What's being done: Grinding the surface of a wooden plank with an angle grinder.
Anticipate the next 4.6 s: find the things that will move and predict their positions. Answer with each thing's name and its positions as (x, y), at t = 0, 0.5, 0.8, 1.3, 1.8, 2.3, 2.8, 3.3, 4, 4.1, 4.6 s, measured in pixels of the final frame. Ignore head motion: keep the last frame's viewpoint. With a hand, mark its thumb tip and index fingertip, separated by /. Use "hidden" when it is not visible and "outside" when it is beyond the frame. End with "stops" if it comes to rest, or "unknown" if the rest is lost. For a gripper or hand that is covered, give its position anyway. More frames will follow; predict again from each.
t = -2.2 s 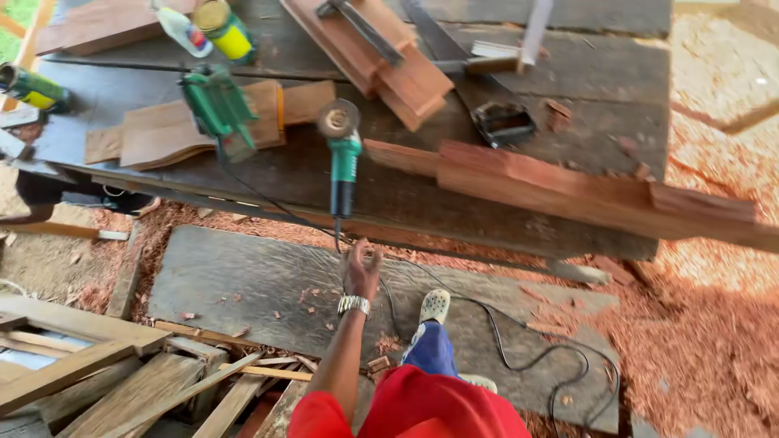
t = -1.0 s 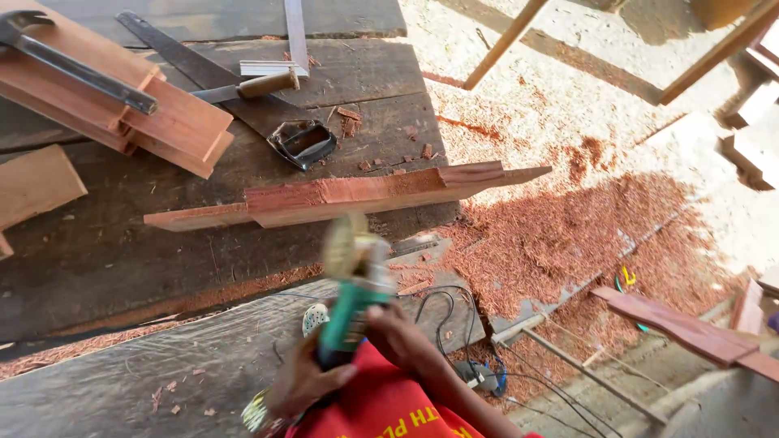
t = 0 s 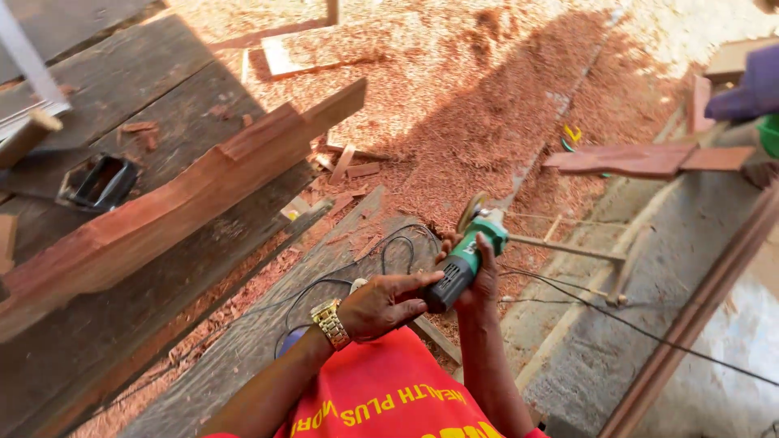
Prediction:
green angle grinder: (471, 252) (415, 255) (414, 249) (330, 190) (230, 169) (238, 171) (251, 171) (265, 166) (245, 170) (245, 170) (260, 164)
left hand: (422, 308)/(441, 273) (388, 312)/(405, 299) (361, 320)/(373, 293) (129, 231)/(131, 219) (225, 227)/(215, 186) (239, 210)/(226, 186) (253, 210)/(239, 187) (257, 203)/(249, 176) (241, 205)/(234, 184) (241, 205)/(234, 184) (251, 201)/(246, 177)
right hand: (481, 236)/(460, 235) (422, 239)/(407, 243) (418, 233)/(411, 240) (289, 192)/(305, 187) (183, 186)/(206, 170) (182, 185)/(210, 168) (198, 183)/(223, 168) (213, 176)/(238, 164) (198, 183)/(222, 169) (193, 182)/(218, 169) (207, 175)/(234, 160)

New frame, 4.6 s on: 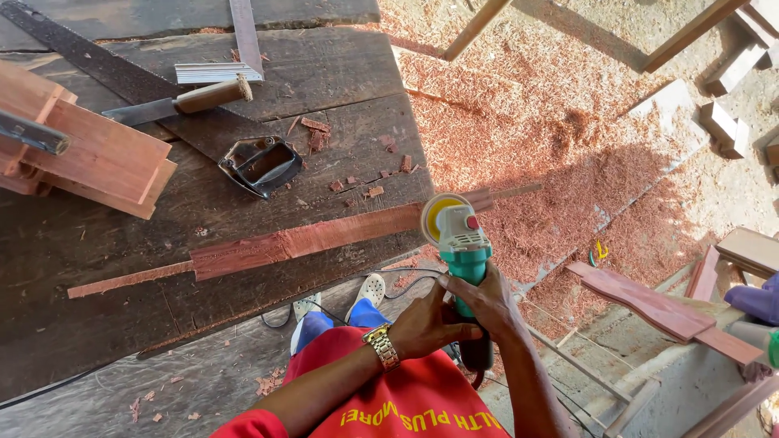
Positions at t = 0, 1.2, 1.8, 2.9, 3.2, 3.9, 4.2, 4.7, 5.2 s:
green angle grinder: (466, 271) (467, 273) (451, 268) (478, 276) (461, 274) (466, 269) (479, 271) (465, 272) (442, 270)
left hand: (476, 335)/(457, 284) (477, 335)/(460, 287) (463, 333)/(448, 286) (485, 341)/(467, 290) (472, 340)/(456, 291) (477, 332)/(459, 286) (487, 335)/(467, 284) (476, 336)/(458, 287) (454, 332)/(442, 288)
right hand: (445, 279)/(458, 265) (446, 280)/(461, 267) (430, 279)/(445, 266) (457, 282)/(468, 272) (440, 283)/(454, 268) (445, 279)/(459, 268) (456, 277)/(467, 266) (443, 279)/(459, 266) (417, 282)/(437, 262)

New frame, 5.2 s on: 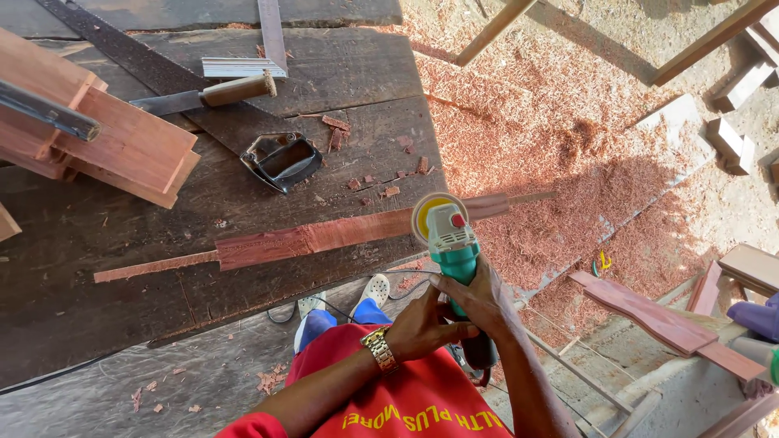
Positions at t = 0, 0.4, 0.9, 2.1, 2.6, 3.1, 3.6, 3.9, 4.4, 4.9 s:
green angle grinder: (459, 269) (441, 270) (426, 271) (480, 273) (488, 271) (472, 267) (454, 265) (441, 266) (431, 264) (453, 266)
left hand: (471, 331)/(458, 287) (457, 333)/(443, 290) (445, 333)/(425, 294) (494, 337)/(472, 294) (500, 335)/(479, 293) (491, 330)/(472, 287) (476, 329)/(459, 287) (464, 328)/(447, 287) (456, 326)/(437, 285) (475, 329)/(458, 288)
right hand: (435, 279)/(454, 262) (418, 282)/(436, 263) (404, 286)/(420, 263) (457, 283)/(469, 273) (466, 278)/(477, 267) (449, 277)/(469, 258) (429, 280)/(455, 254) (416, 282)/(440, 253) (408, 281)/(429, 252) (429, 282)/(449, 259)

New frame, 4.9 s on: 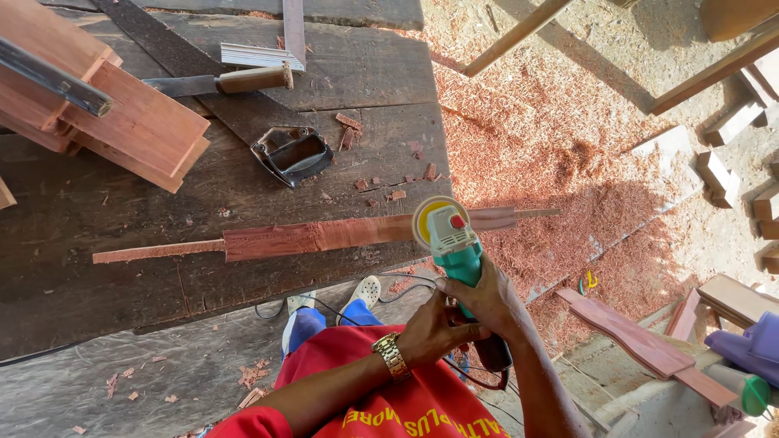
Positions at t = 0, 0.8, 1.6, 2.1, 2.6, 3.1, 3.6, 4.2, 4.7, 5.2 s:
green angle grinder: (464, 269) (485, 270) (502, 267) (497, 265) (487, 266) (471, 265) (453, 267) (463, 268) (487, 268) (508, 269)
left hand: (484, 333)/(466, 291) (505, 332)/(479, 289) (517, 328)/(494, 285) (515, 328)/(493, 283) (506, 329)/(485, 283) (492, 328)/(474, 289) (476, 331)/(457, 291) (483, 333)/(462, 291) (505, 331)/(482, 289) (524, 330)/(500, 286)
right hand: (440, 284)/(459, 261) (463, 280)/(479, 264) (483, 273)/(492, 265) (476, 273)/(487, 262) (463, 274)/(480, 259) (447, 277)/(469, 255) (431, 282)/(453, 257) (440, 282)/(462, 260) (466, 277)/(479, 259) (489, 276)/(498, 267)

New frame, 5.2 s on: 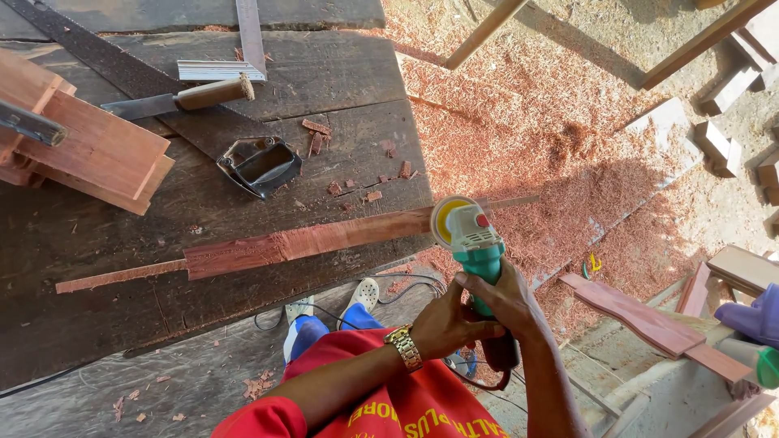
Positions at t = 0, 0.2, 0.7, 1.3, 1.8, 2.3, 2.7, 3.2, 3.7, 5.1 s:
green angle grinder: (482, 269) (491, 268) (471, 269) (443, 275) (425, 278) (386, 284) (345, 295) stops
left hand: (499, 331)/(476, 287) (505, 330)/(481, 286) (491, 332)/(470, 288) (470, 340)/(454, 302) (451, 341)/(431, 299) (416, 351)/(386, 305) (379, 356)/(349, 311) (379, 358)/(351, 311) stops
right hand: (462, 278)/(474, 267) (470, 275)/(479, 266) (451, 279)/(465, 264) (420, 292)/(444, 261) (401, 297)/(424, 264) (366, 306)/(383, 284) (322, 320)/(336, 289) (326, 322)/(343, 292) stops

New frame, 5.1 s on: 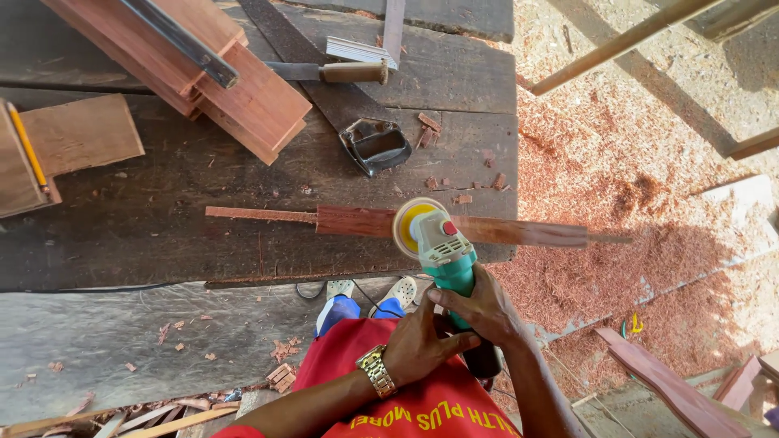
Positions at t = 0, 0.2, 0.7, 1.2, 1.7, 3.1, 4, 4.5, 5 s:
green angle grinder: (452, 276) (427, 268) (384, 259) (403, 263) (433, 273) (386, 252) (417, 260) (437, 266) (450, 274)
left hand: (474, 342)/(450, 295) (457, 333)/(431, 291) (419, 319)/(394, 287) (436, 325)/(410, 285) (461, 337)/(437, 295) (419, 312)/(395, 275) (446, 320)/(419, 285) (463, 328)/(436, 289) (473, 334)/(445, 293)
right hand: (434, 293)/(443, 274) (408, 291)/(417, 254) (366, 285)/(383, 243) (385, 288)/(398, 251) (414, 296)/(422, 260) (369, 278)/(384, 240) (399, 281)/(412, 249) (420, 285)/(429, 260) (432, 291)/(440, 273)

